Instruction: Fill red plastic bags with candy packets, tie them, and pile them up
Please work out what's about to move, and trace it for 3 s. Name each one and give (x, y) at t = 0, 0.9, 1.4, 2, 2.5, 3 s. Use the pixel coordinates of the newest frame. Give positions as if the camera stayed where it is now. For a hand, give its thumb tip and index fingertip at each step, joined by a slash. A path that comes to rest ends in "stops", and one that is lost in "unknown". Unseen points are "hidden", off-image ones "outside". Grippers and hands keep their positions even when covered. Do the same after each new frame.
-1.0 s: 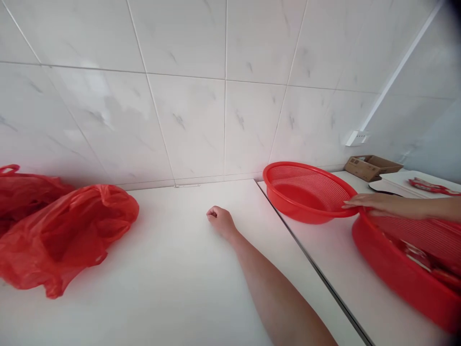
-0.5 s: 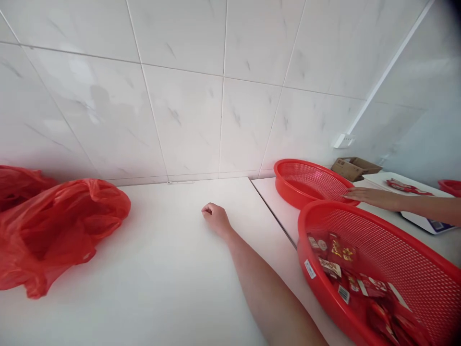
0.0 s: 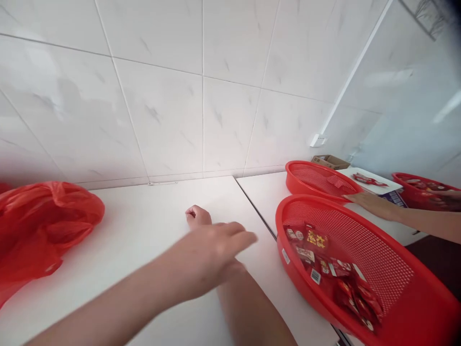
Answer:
red plastic colander basket: (353, 269) (294, 210) (214, 204) stops
left hand: (244, 262)/(254, 240) (256, 225)/(252, 211) (207, 205)/(205, 189) (15, 233)/(36, 223) (30, 245)/(46, 215) (24, 228)/(36, 231)
right hand: (191, 218)/(187, 218) (186, 228)/(181, 219) (208, 262)/(199, 251) (203, 261)/(200, 254) (67, 255)/(77, 231) (188, 231)/(186, 226)

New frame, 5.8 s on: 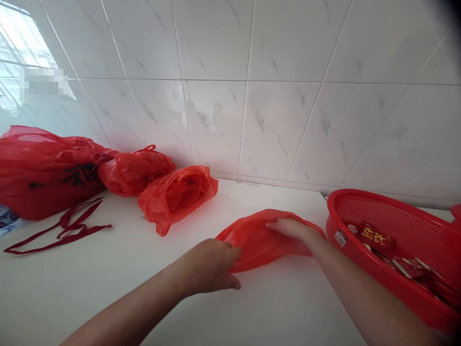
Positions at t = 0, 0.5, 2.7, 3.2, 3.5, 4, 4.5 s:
small red plastic bag: (263, 238) (263, 243) (288, 249) (284, 245) (276, 246) stops
handful of candy packets with red-and-yellow packet: (373, 236) (373, 236) (304, 220) (273, 249) stops
handful of red-and-white candy packets: hidden hidden hidden hidden hidden (338, 194) (273, 242)
left hand: (236, 270)/(233, 269) (240, 244)/(253, 227) (253, 226)/(248, 224) (251, 230)/(248, 221) (252, 227)/(246, 218) (248, 230)/(246, 217) (245, 240)/(234, 216)
right hand: (268, 223)/(273, 230) (280, 258)/(263, 241) (309, 224)/(293, 213) (359, 204)/(371, 211) unknown

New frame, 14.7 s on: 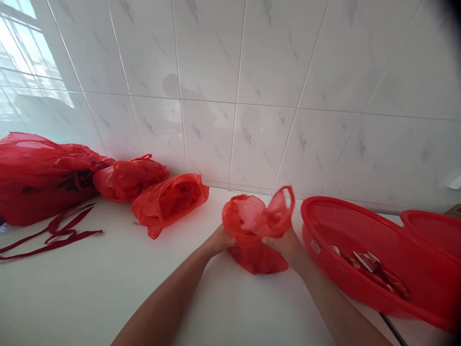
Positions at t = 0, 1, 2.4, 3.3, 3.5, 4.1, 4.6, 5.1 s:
small red plastic bag: (256, 235) (251, 242) (255, 244) (255, 239) (258, 241) (257, 245) stops
left hand: (246, 238)/(244, 224) (249, 217)/(244, 218) (242, 217)/(248, 215) (253, 238)/(252, 238) (253, 245)/(247, 220) (238, 223)/(243, 223) (245, 222)/(246, 227) (242, 219)/(244, 221)
right hand: (260, 238)/(261, 221) (245, 223)/(242, 216) (265, 217)/(260, 214) (259, 235)/(267, 218) (267, 234)/(271, 217) (284, 219)/(282, 218) (257, 219)/(255, 206) (261, 217)/(259, 222)

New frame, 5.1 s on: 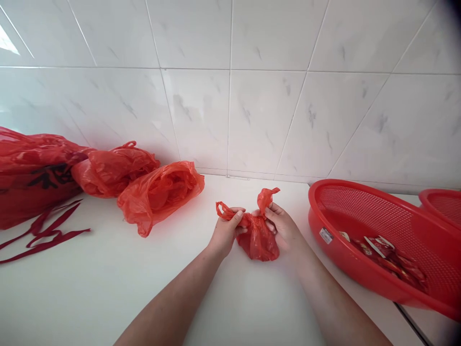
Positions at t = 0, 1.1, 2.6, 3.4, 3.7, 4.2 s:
small red plastic bag: (258, 236) (257, 248) (261, 242) outside hidden hidden
left hand: (241, 211)/(243, 212) (244, 229)/(248, 224) (245, 245)/(249, 245) outside unknown
right hand: (263, 207)/(262, 212) (254, 217)/(249, 225) (263, 219)/(265, 215) stops

